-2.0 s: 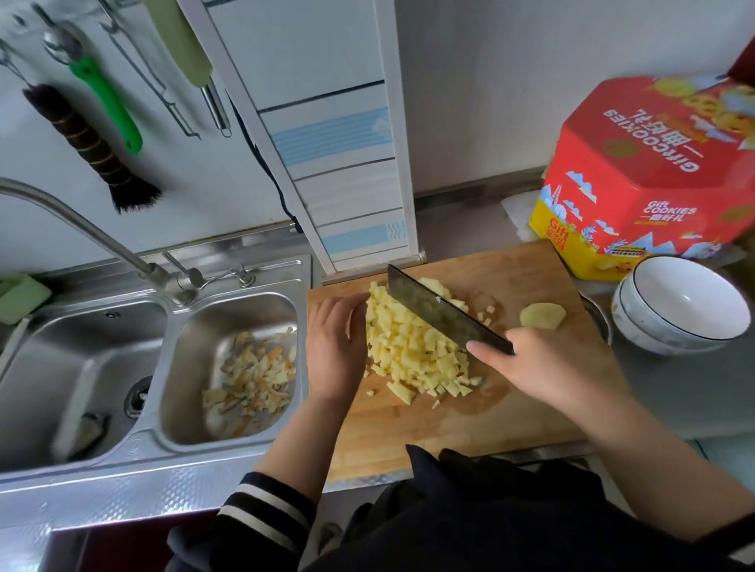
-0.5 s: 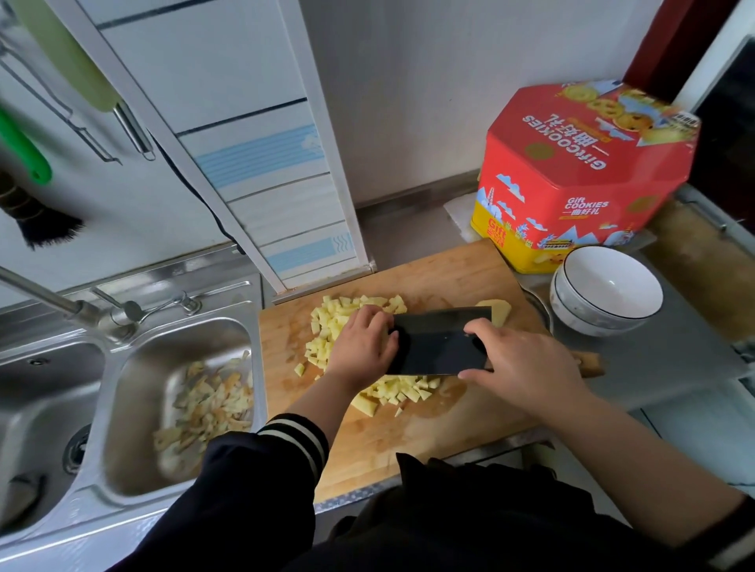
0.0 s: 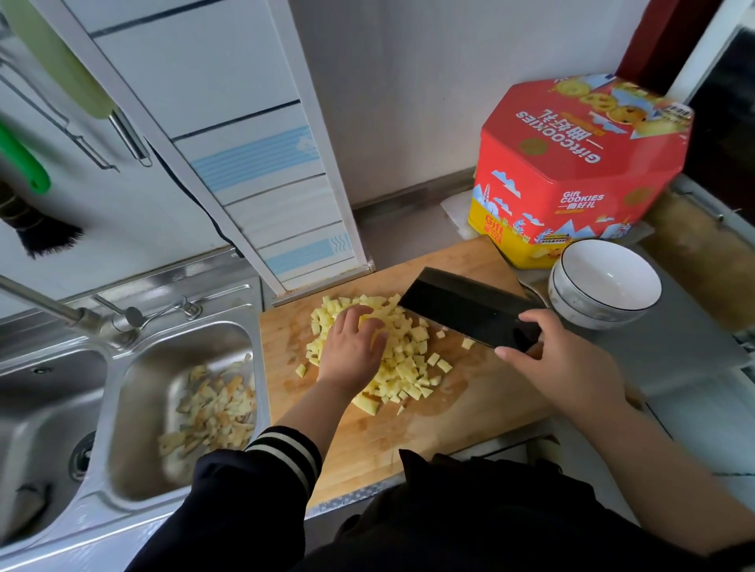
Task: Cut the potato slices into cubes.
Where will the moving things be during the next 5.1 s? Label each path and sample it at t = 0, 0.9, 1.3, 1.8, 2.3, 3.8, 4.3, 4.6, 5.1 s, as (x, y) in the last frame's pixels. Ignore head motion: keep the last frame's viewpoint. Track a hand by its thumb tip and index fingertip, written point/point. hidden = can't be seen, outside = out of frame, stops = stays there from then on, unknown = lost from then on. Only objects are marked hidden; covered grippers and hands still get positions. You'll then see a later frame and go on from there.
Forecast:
cleaver with dark blade and wooden handle: (474, 310) (548, 277) (538, 276) (441, 298) (343, 418) (340, 414) (345, 414) (342, 421) (342, 420)
pale yellow potato slice: (496, 306) (504, 305) (507, 309) (330, 383) (321, 457) (357, 431) stops
left hand: (384, 331)/(378, 327) (511, 331)/(493, 287) (502, 322)/(492, 294) (336, 395)/(327, 373) (322, 455)/(318, 434) (347, 438)/(347, 431) stops
right hand: (498, 346)/(520, 314) (573, 323)/(599, 310) (567, 320)/(579, 313) (467, 342)/(486, 353) (386, 429)/(402, 436) (407, 421)/(408, 430) (396, 423)/(413, 431) (398, 426)/(413, 436) (411, 427)/(412, 438)

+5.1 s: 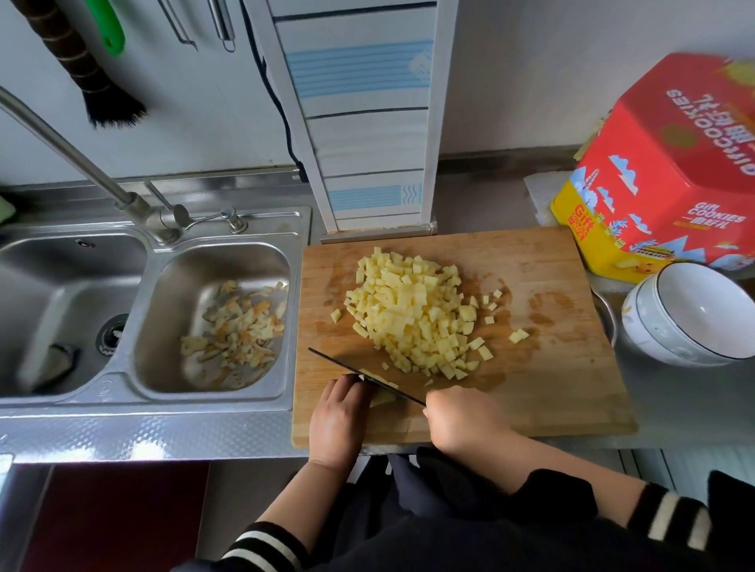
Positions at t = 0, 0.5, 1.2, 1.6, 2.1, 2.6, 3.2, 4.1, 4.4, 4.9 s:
cleaver with dark blade and wooden handle: (370, 379) (383, 389) (388, 392) (387, 393) (385, 392) (373, 378) (371, 388) (365, 390) stops
left hand: (366, 399)/(370, 392) (391, 357)/(381, 353) (393, 377)/(383, 374) (381, 369)/(381, 368) (383, 314)/(388, 310) (375, 402)/(366, 400) (364, 405)/(367, 403) (365, 407)/(365, 406) (363, 406)/(363, 405) (357, 411)/(360, 408)
right hand: (440, 406)/(437, 416) (446, 409)/(433, 412) (446, 411)/(431, 406) (446, 413)/(432, 410) (449, 416)/(433, 417) (426, 400)/(437, 416) (440, 416)/(445, 429) (425, 411)/(438, 427) (435, 414)/(435, 428) (422, 415)/(439, 432)

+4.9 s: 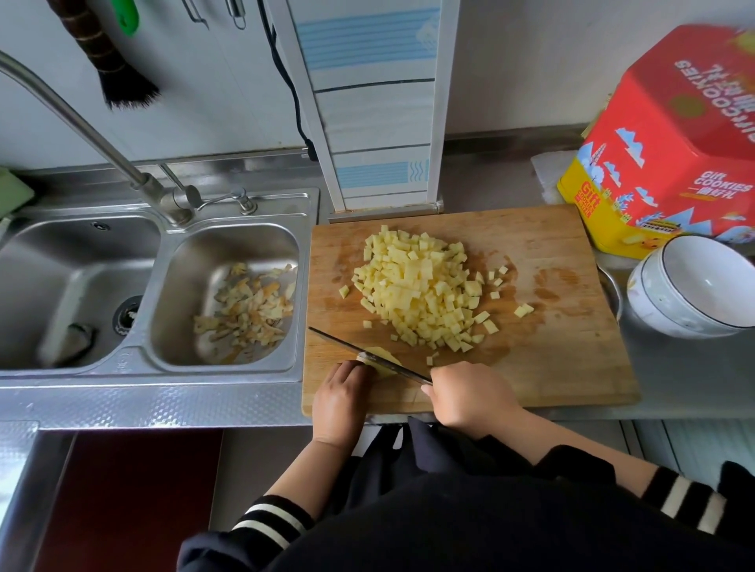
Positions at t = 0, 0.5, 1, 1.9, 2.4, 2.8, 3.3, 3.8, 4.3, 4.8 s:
cleaver with dark blade and wooden handle: (373, 357) (369, 351) (367, 364) (381, 371) (389, 366) (400, 360) (388, 335) (426, 308) (416, 314) (389, 317)
left hand: (365, 382)/(368, 379) (368, 380)/(367, 380) (367, 380)/(367, 380) (412, 337)/(385, 359) (415, 334)/(393, 339) (378, 278)/(371, 280) (379, 376)/(379, 355) (380, 373)/(398, 339) (378, 373)/(389, 345) (377, 363)/(358, 349)
right hand: (428, 382)/(445, 397) (418, 376)/(431, 389) (425, 387)/(440, 404) (433, 390)/(437, 400) (424, 380)/(440, 388) (430, 373)/(448, 387) (429, 359)/(446, 371) (460, 346)/(478, 363) (452, 351)/(470, 365) (427, 345)/(448, 362)

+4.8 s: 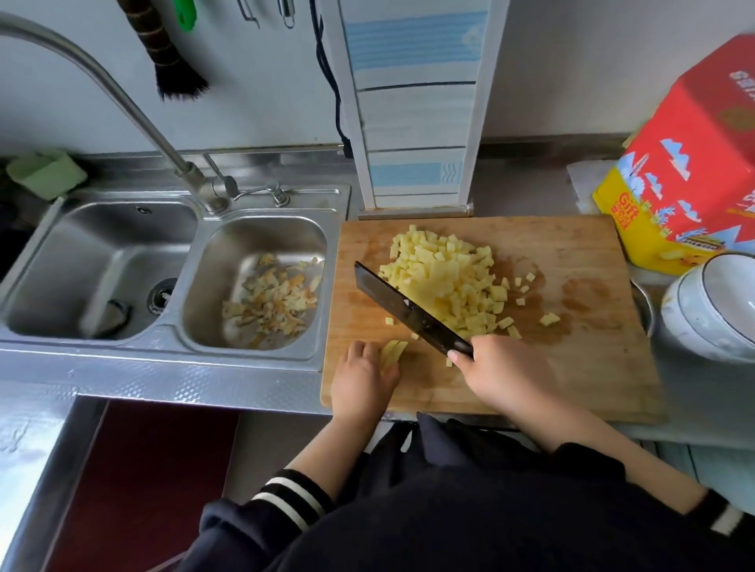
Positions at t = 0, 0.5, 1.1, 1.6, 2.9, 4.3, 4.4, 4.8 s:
cleaver with dark blade and wooden handle: (413, 315) (397, 335) (400, 327) (390, 341) (386, 336) (381, 352) (385, 348) (379, 346)
pale yellow potato slice: (392, 354) (384, 358) (387, 354) (384, 361) (384, 361) (384, 374) (386, 375) (380, 370)
left hand: (397, 359)/(379, 345) (391, 376)/(375, 355) (388, 367)/(376, 358) (387, 368)/(375, 357) (382, 368)/(372, 365) (375, 372)/(371, 368) (374, 372)/(372, 368) (373, 376)/(367, 373)
right hand: (449, 345)/(469, 364) (442, 356)/(458, 371) (440, 358)/(455, 374) (444, 372)/(455, 389) (426, 368)/(441, 382) (428, 387)/(436, 397) (425, 381)/(438, 392) (419, 378)/(434, 390)

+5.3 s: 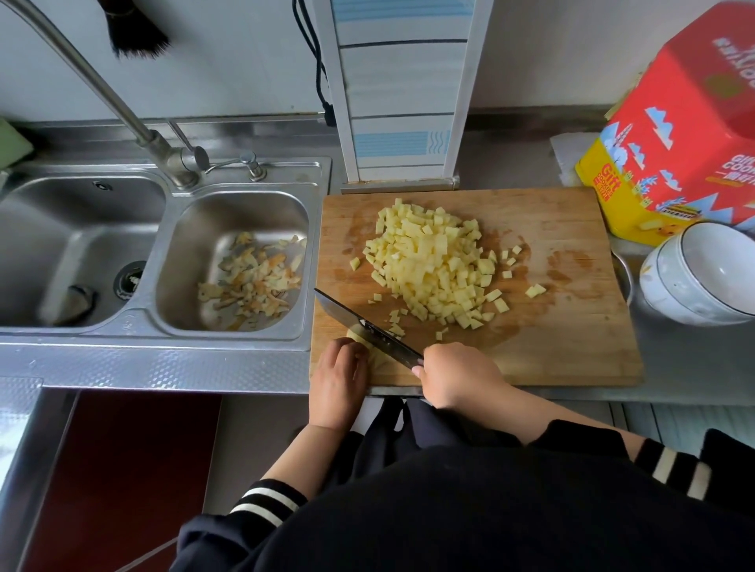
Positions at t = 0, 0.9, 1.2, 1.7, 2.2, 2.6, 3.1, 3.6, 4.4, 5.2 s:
cleaver with dark blade and wooden handle: (370, 333) (362, 328) (370, 328) (366, 327) (362, 331) (363, 331) (374, 323) (355, 331) (398, 309) (372, 324)
left hand: (363, 353)/(359, 353) (344, 341)/(334, 337) (341, 340)/(345, 332) (357, 353)/(347, 351) (364, 359)/(355, 357) (364, 356)/(353, 355) (357, 356)/(350, 354) (374, 370)/(351, 354) (372, 348)/(366, 346) (372, 344)/(361, 341)
right hand: (419, 365)/(429, 375) (422, 361)/(423, 374) (418, 360)/(430, 374) (410, 360)/(423, 373) (410, 367)/(419, 379) (412, 370)/(422, 385) (407, 357)/(424, 374) (396, 361)/(407, 371) (430, 343)/(443, 357) (415, 359)/(429, 376)

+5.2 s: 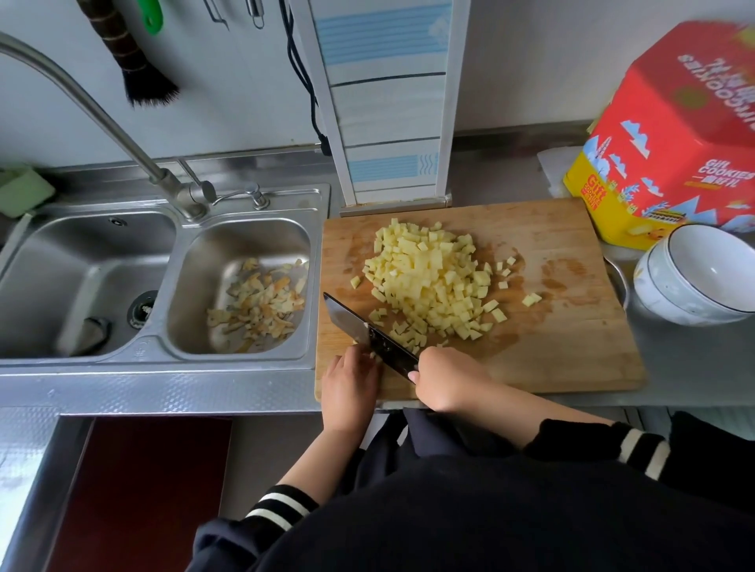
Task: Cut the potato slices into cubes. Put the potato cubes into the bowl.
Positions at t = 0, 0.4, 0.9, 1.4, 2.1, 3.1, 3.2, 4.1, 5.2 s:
cleaver with dark blade and wooden handle: (372, 339) (411, 303) (384, 317) (400, 306) (415, 289) (517, 223) (509, 224) (443, 245) (432, 253)
pale yellow potato slice: (369, 351) (394, 335) hidden hidden hidden hidden hidden hidden hidden
white bowl with dark rim: (712, 271) (712, 271) (712, 271) (712, 271) (712, 271) (712, 271) (712, 271) (718, 269) (539, 191)
left hand: (374, 359)/(364, 356) (386, 350)/(385, 335) (380, 352)/(369, 321) (345, 330)/(346, 323) (354, 309)/(353, 303) (512, 200)/(490, 263) (512, 219)/(489, 269) (446, 255)/(442, 282) (439, 264)/(438, 288)
right hand: (416, 371)/(430, 388) (440, 340)/(454, 359) (417, 348)/(430, 365) (431, 340)/(446, 355) (448, 316)/(461, 329) (543, 271)/(561, 266) (534, 273)/(557, 268) (685, 296)/(664, 293) (571, 195)/(536, 237)

